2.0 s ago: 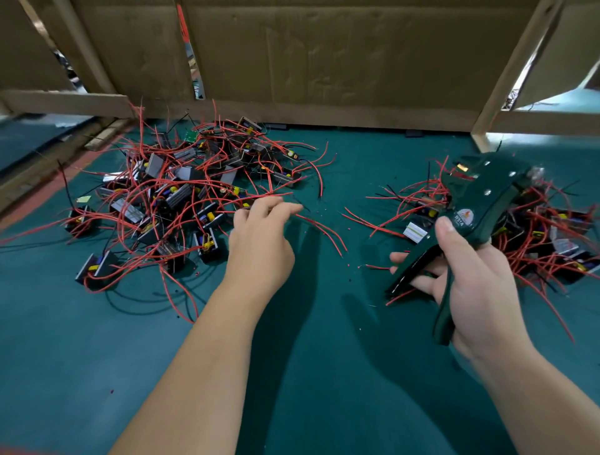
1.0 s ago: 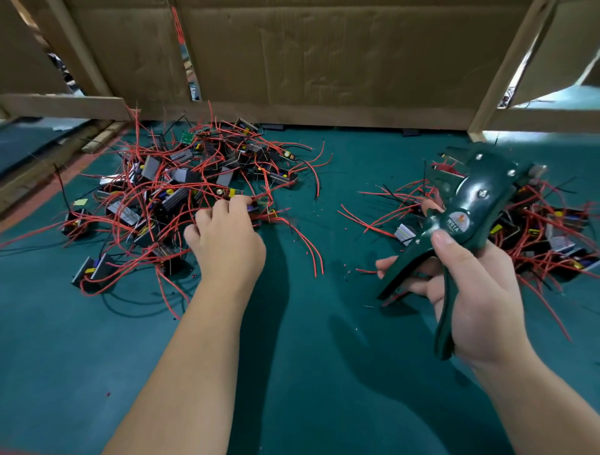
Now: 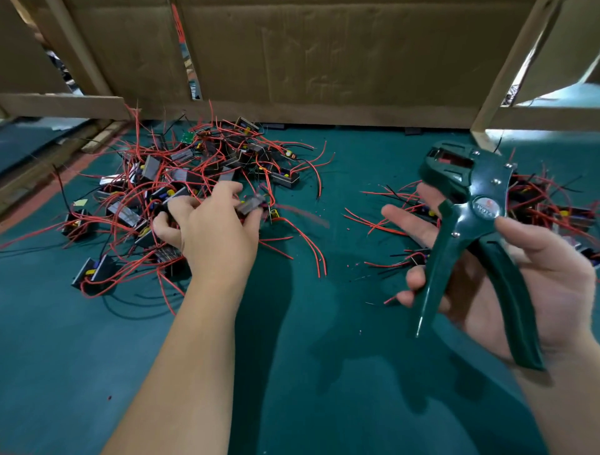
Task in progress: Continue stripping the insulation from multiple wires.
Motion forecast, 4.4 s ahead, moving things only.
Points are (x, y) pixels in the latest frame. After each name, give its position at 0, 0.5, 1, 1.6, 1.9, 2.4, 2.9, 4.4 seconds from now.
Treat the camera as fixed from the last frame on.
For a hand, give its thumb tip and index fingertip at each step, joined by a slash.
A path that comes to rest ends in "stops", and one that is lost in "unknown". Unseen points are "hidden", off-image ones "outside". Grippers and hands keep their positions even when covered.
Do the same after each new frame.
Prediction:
green wire stripper: (472, 223) (456, 230) (423, 241) (416, 242) (423, 243) (411, 249) (396, 250) (393, 260)
black module with red wires: (249, 204) (263, 184) (350, 251) (350, 280) (351, 275) (324, 271) (302, 274) hidden
left hand: (256, 201)/(241, 192) (259, 181)/(251, 197) (344, 238)/(318, 261) (360, 240)/(374, 217) (359, 257)/(358, 233) (331, 203)/(347, 204) (310, 193)/(318, 203) (326, 212)/(329, 211)
right hand: (489, 214)/(401, 186) (484, 242)/(391, 201) (418, 270)/(356, 224) (426, 263)/(350, 231) (433, 261)/(356, 241) (415, 263)/(345, 242) (388, 275)/(344, 263) (384, 272)/(349, 285)

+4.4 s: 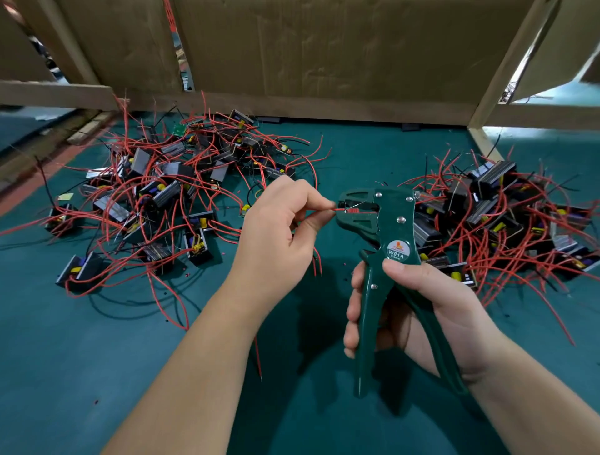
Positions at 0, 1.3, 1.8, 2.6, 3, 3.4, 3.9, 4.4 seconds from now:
green wire stripper: (394, 260) (412, 244) (394, 262) (402, 261) (412, 258) (374, 265) (460, 223) (450, 228)
black module with red wires: hidden (298, 254) (303, 260) (306, 261) (316, 255) (327, 250) hidden hidden
left hand: (323, 209)/(327, 208) (328, 211)/(320, 207) (331, 202)/(341, 195) (333, 200)/(342, 202) (336, 210)/(341, 205) (290, 171)/(319, 176) (258, 242)/(244, 170) (243, 194)/(239, 221)
right hand: (385, 272)/(347, 284) (406, 241)/(365, 260) (391, 280)/(338, 289) (388, 267)/(351, 291) (379, 252)/(377, 292) (379, 269)/(307, 275) (493, 208)/(406, 203) (483, 215)/(396, 197)

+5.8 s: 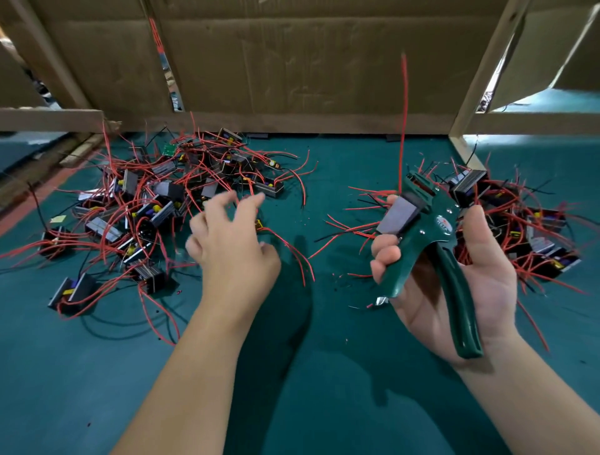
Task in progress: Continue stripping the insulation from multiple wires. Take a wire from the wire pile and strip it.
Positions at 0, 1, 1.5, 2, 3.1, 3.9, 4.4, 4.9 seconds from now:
green wire stripper: (433, 235) (370, 264) (381, 257) (375, 266) (391, 259) (371, 271) (375, 269) (368, 266)
black module with red wires: (398, 217) (413, 237) stops
black module with red wires: hidden (322, 276) (299, 278) (286, 279) (297, 282) hidden hidden (305, 273)
left hand: (259, 243)/(260, 198) (315, 220)/(317, 207) (311, 217)/(324, 214) (317, 215)/(319, 215) (305, 210)/(314, 229) (312, 215)/(320, 224) (311, 215)/(319, 223) (294, 216)/(292, 191)
right hand: (475, 205)/(393, 215) (369, 257)/(312, 251) (388, 248)/(324, 249) (370, 279)/(328, 294) (373, 243)/(357, 294) (365, 273)/(327, 303) (370, 255)/(337, 306) (371, 246)/(314, 278)

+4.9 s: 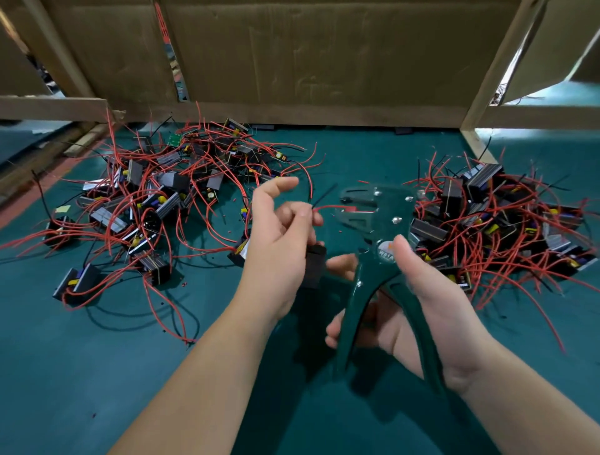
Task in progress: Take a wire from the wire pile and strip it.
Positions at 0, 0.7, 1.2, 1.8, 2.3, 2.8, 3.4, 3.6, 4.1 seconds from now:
green wire stripper: (381, 260) (439, 236) (429, 240) (417, 246) (386, 261) (384, 267) (386, 271) (388, 269) (401, 251)
black module with red wires: (313, 266) (404, 230) (378, 238) stops
black module with red wires: (241, 251) (241, 251) (250, 226) (328, 241) (305, 245) hidden hidden hidden hidden
left hand: (302, 208)/(301, 182) (216, 230)/(217, 183) (262, 229)/(249, 240) (314, 208)/(324, 200) (317, 199)/(328, 203) (329, 205)/(326, 217) (322, 221)/(314, 234) (325, 215)/(318, 230) (327, 209)/(318, 233)
right hand: (384, 239)/(323, 272) (417, 232)/(393, 235) (409, 242)/(383, 247) (407, 262)/(361, 222) (396, 287)/(326, 255) (378, 285)/(327, 293) (386, 268)/(349, 316) (380, 261)/(353, 317) (402, 232)/(359, 271)

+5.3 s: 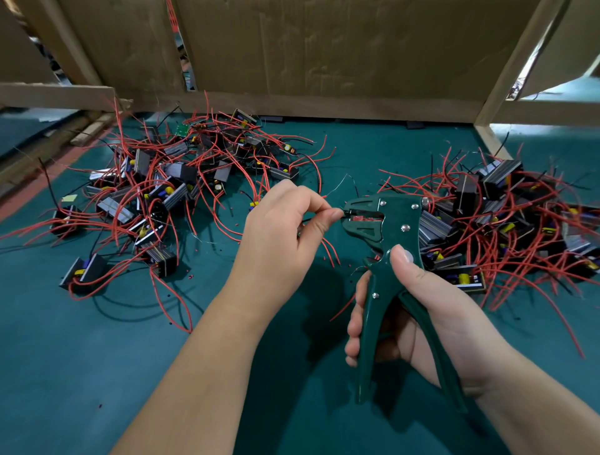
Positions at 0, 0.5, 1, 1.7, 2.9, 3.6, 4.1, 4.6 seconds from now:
green wire stripper: (396, 265) (396, 266) (426, 247) (473, 224) (417, 250) (420, 250) (423, 248) (424, 248)
black module with red wires: hidden hidden hidden (404, 190) (392, 198) stops
black module with red wires: hidden hidden hidden hidden hidden (219, 177) (282, 213) (297, 213)
left hand: (329, 204)/(322, 212) (328, 202)/(321, 212) (319, 203)/(341, 210) (286, 188)/(266, 162) (212, 217)/(233, 165) (222, 207)/(218, 156) (200, 194)/(204, 168) (230, 196)/(217, 151)
right hand: (388, 255)/(348, 305) (390, 254)/(358, 310) (427, 227)/(379, 262) (470, 230)/(414, 215) (429, 263)/(353, 245) (431, 260)/(358, 243) (431, 257)/(360, 242) (433, 255)/(361, 241)

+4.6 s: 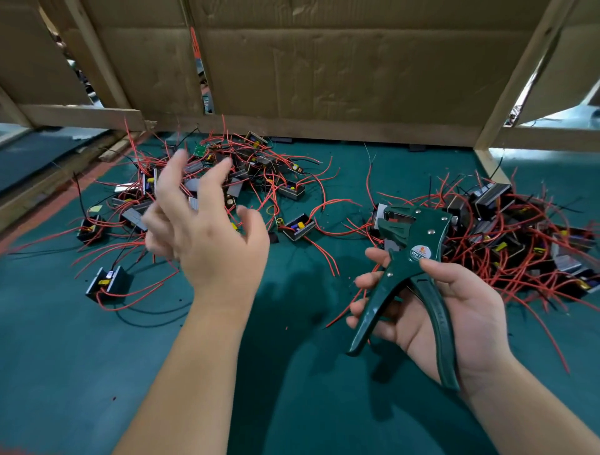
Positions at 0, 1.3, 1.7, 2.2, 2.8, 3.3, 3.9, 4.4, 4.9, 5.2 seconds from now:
green wire stripper: (413, 262) (427, 254) (406, 261) (396, 272) (393, 280) (398, 277) (398, 279) (412, 269) (392, 282) (393, 281)
black module with red wires: (299, 227) hidden (326, 262) (300, 274) hidden hidden hidden hidden hidden hidden
left hand: (240, 210)/(229, 170) (366, 273)/(386, 240) (365, 247)/(370, 247) (328, 222)/(335, 228) (335, 237)/(340, 239) (336, 233)/(344, 236) (339, 232)/(339, 242) (331, 222)/(337, 244) (334, 228)/(336, 246) (335, 229)/(337, 247)
right hand: (419, 268)/(358, 254) (448, 265)/(369, 251) (428, 271)/(353, 263) (407, 285)/(334, 278) (396, 282)/(347, 303) (403, 263)/(366, 308) (394, 273)/(363, 311) (417, 245)/(375, 286) (393, 293)/(348, 307) (392, 281)/(352, 310)

